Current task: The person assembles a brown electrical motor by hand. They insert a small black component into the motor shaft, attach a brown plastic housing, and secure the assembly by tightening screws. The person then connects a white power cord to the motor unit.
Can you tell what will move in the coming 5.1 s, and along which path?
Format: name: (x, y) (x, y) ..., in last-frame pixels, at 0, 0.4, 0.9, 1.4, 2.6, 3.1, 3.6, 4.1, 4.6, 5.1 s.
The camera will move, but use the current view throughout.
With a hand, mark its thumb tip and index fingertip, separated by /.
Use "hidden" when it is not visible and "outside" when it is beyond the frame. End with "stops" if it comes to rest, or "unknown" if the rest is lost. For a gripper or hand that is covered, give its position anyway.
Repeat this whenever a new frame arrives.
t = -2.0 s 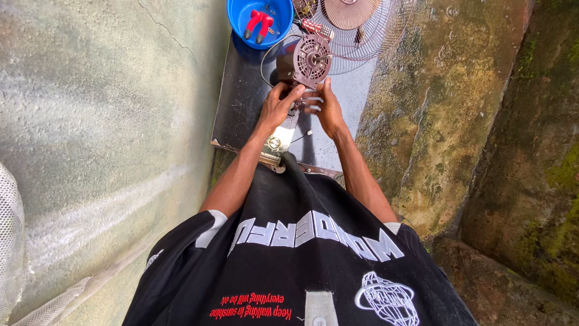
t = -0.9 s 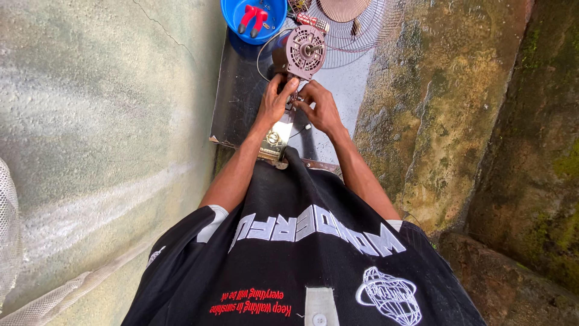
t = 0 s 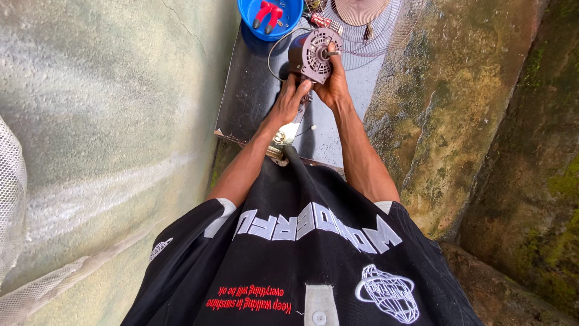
brown fan motor: (313, 54) (314, 59) (315, 56) (319, 60) (318, 60) (318, 60) (318, 60) (319, 60) (318, 57) (322, 63)
left hand: (305, 84)/(301, 76) (306, 84)/(302, 81) (307, 108)/(300, 80) (307, 110)/(299, 81) (310, 88)/(310, 92) (309, 88)/(308, 90) (309, 89)/(308, 92) (308, 89)/(310, 90) (311, 110)/(302, 78) (310, 114)/(307, 88)
right hand: (334, 47)/(314, 48) (335, 53)/(318, 50) (341, 50)/(317, 49) (342, 61)/(327, 54) (318, 97)/(308, 111) (308, 110)/(314, 107) (313, 105)/(317, 107) (322, 96)/(325, 90) (344, 49)/(322, 50) (340, 55)/(326, 51)

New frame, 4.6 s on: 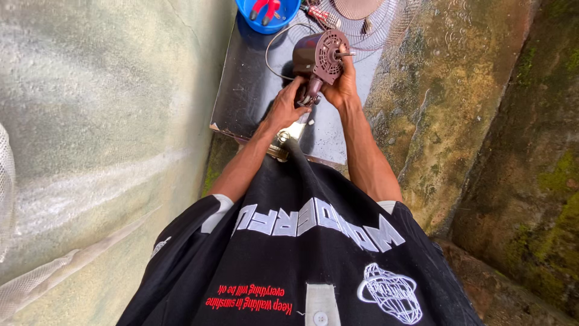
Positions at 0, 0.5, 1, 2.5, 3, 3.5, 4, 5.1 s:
brown fan motor: (320, 55) (324, 61) (318, 57) (310, 52) stops
left hand: (312, 108)/(303, 76) (311, 113)/(308, 86) (307, 113)/(301, 86) (311, 107)/(301, 83) (303, 109)/(287, 76) (309, 107)/(295, 84) (305, 108)/(292, 81) (305, 106)/(293, 79)
right hand: (347, 48)/(324, 48) (343, 54)/(328, 49) (344, 47)/(321, 54) (334, 49)/(314, 49) (323, 74)/(315, 82) (313, 89)/(312, 93) (314, 89)/(311, 103) (311, 95)/(310, 92)

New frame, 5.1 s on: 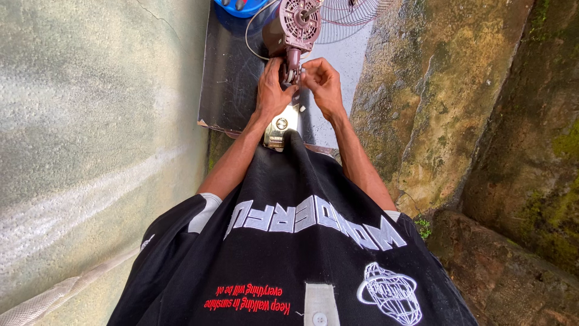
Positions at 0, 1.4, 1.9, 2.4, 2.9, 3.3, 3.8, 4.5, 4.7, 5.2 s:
left hand: (297, 87)/(282, 59) (297, 87)/(280, 57) (296, 87)/(282, 58) (295, 84)/(282, 56) (296, 82)/(282, 58) (294, 87)/(281, 66) (294, 91)/(282, 70) (298, 87)/(282, 71) (300, 83)/(281, 66) (300, 85)/(281, 71)

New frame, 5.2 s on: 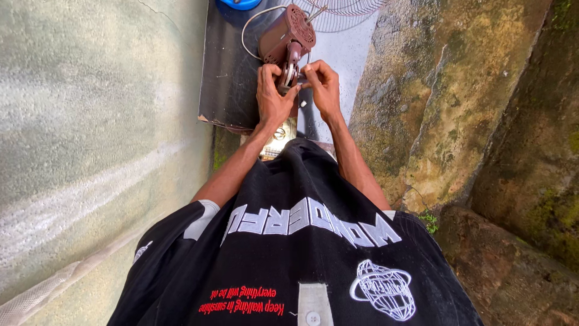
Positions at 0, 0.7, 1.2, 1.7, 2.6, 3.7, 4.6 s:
brown fan motor: (287, 34) (285, 36) (282, 40) (285, 40) (288, 20) (303, 24) (332, 26)
brown fan base with gold panel: (280, 129) (281, 129) (277, 133) (276, 133) (280, 120) (286, 123) (285, 114)
left hand: (299, 88)/(279, 74) (298, 88)/(279, 71) (298, 91)/(279, 70) (300, 92)/(285, 67) (303, 81)/(287, 51) (308, 87)/(296, 65) (249, 110)/(240, 101)
right hand: (309, 68)/(304, 72) (319, 79)/(315, 71) (309, 43)/(295, 58) (290, 35)/(292, 48) (288, 41)/(308, 33) (299, 58)/(328, 30) (330, 55)/(345, 38)

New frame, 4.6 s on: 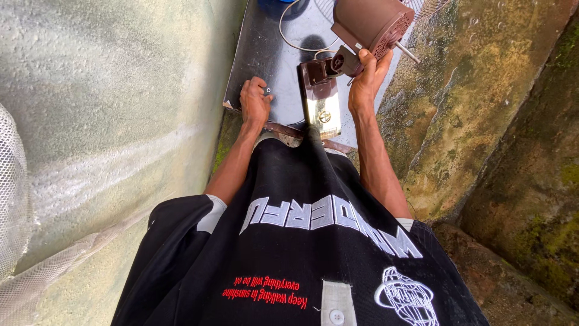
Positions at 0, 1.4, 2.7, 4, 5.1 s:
brown fan motor: (373, 23) (299, 20) (288, 23) stops
small black knob: (267, 91) (327, 47) (329, 47) (324, 52) (323, 54)
left hand: (270, 98)/(263, 87) (284, 27)/(303, 18) (267, 31)/(291, 19) (264, 30)/(293, 20) (262, 32)/(290, 20)
right hand: (367, 51)/(382, 37) (321, 66)/(332, 30) (330, 50)/(332, 41) (322, 59)/(324, 42) (320, 58)/(324, 48)

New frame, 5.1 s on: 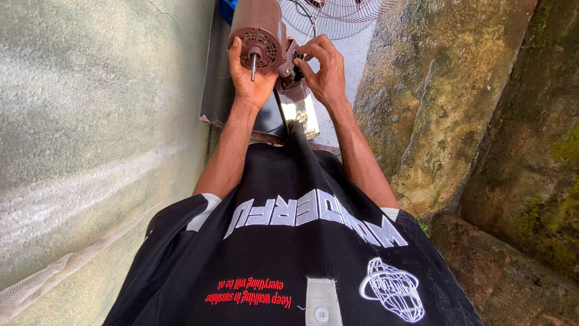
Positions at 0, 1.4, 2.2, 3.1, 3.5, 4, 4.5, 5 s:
brown fan motor: (257, 34) (254, 33) (259, 35) (256, 34) (263, 32) (266, 32) (266, 32) (278, 31)
left hand: (235, 44)/(262, 30) (232, 47)/(259, 31) (238, 46)/(262, 34) (235, 48)/(261, 30) (246, 50)/(270, 30) (254, 52)/(274, 31) (252, 51)/(272, 32) (278, 63)/(284, 38)
right hand: (295, 62)/(298, 52) (293, 58)/(304, 52) (296, 50)/(304, 53) (294, 59)/(305, 48) (301, 52)/(307, 53) (303, 54)/(308, 54) (302, 55)/(308, 58) (320, 40)/(312, 56)

